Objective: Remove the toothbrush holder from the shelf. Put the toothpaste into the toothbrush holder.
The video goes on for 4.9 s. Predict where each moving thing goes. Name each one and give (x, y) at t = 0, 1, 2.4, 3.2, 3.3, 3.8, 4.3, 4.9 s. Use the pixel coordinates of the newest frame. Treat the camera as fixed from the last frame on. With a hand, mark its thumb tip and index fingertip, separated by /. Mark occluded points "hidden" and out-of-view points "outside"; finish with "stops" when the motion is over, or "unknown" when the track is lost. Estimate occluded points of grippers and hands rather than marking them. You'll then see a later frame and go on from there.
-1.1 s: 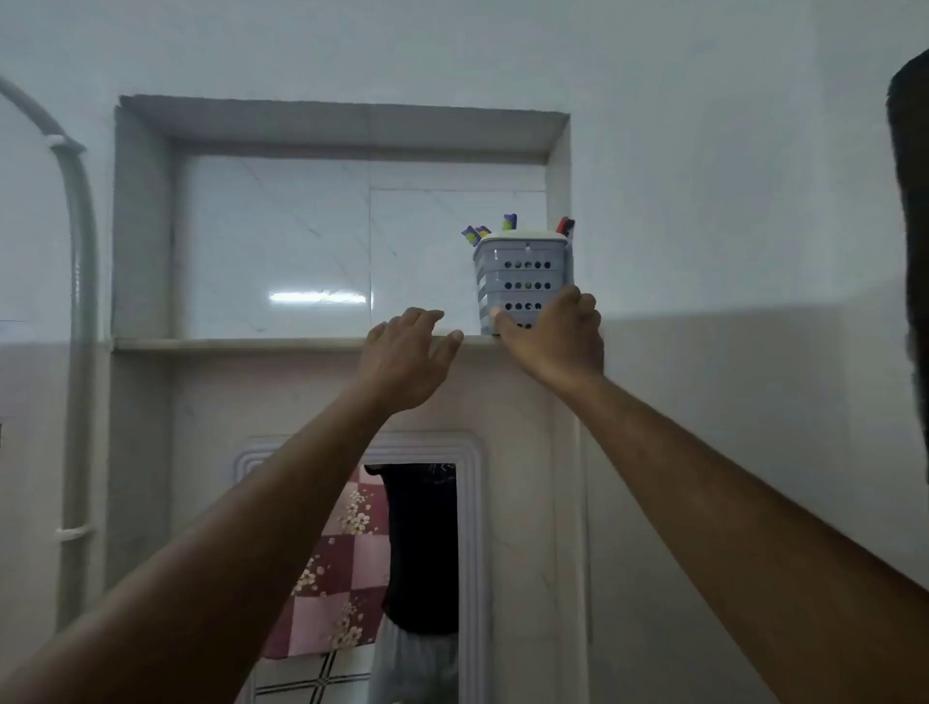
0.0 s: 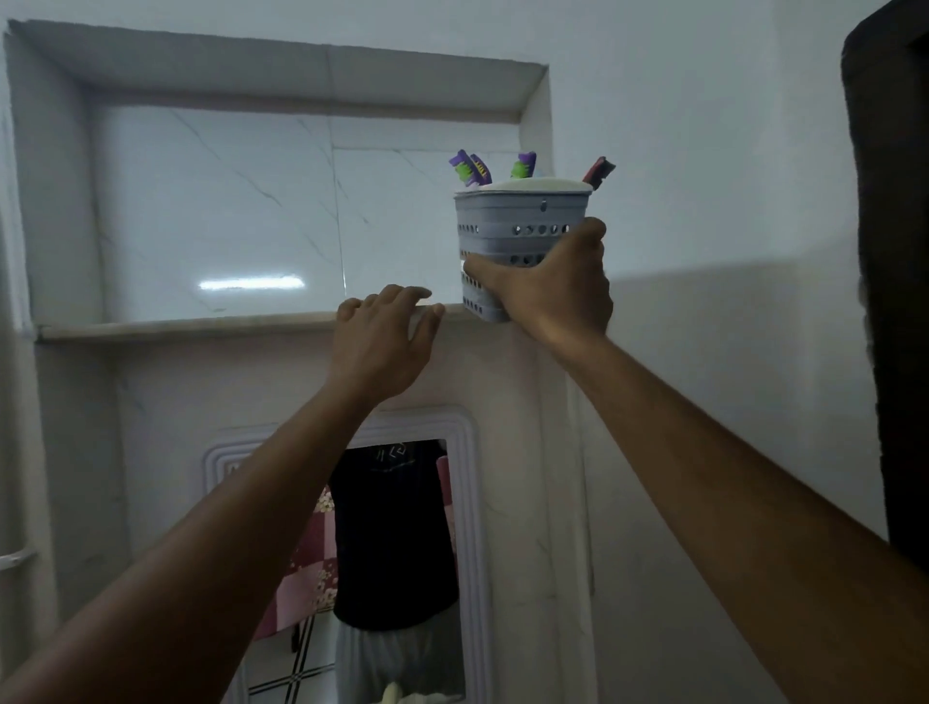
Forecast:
gray perforated toothbrush holder with brushes: (523, 247) outside outside outside outside outside outside outside
left hand: (437, 305)/(425, 295) outside outside outside outside outside outside outside
right hand: (466, 259)/(564, 233) outside outside outside outside outside outside outside

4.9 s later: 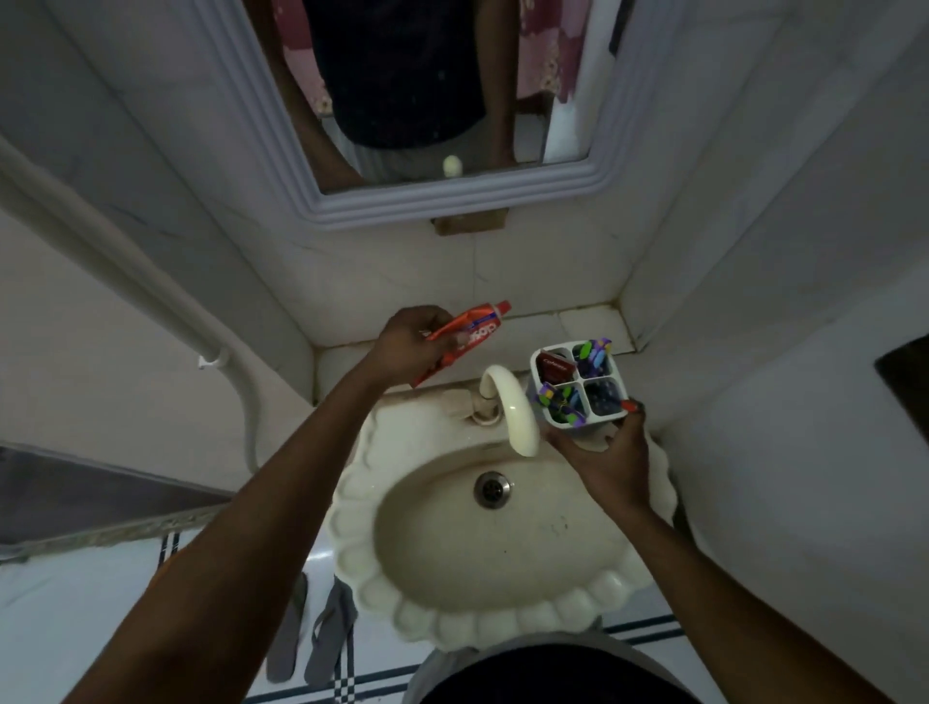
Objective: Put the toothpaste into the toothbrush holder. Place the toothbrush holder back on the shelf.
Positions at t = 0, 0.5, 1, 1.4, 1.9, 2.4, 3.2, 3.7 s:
gray perforated toothbrush holder with brushes: (578, 389) (596, 397) (607, 405) (595, 391) (688, 369) hidden hidden hidden
red and purple Colgate toothpaste tube: (555, 367) (568, 370) (582, 374) (593, 377) (712, 328) hidden hidden hidden
orange-red Closeup toothpaste tube: (460, 337) (611, 375) (662, 397) (636, 395) (789, 338) hidden hidden hidden
left hand: (463, 336)/(456, 332) (574, 367)/(581, 352) (617, 366)/(625, 364) (575, 353)/(563, 341) (588, 333)/(565, 300) outside unknown
right hand: (546, 425)/(609, 395) (562, 433)/(618, 396) (573, 431)/(622, 390) (560, 427)/(616, 383) (663, 364)/(721, 331) unknown

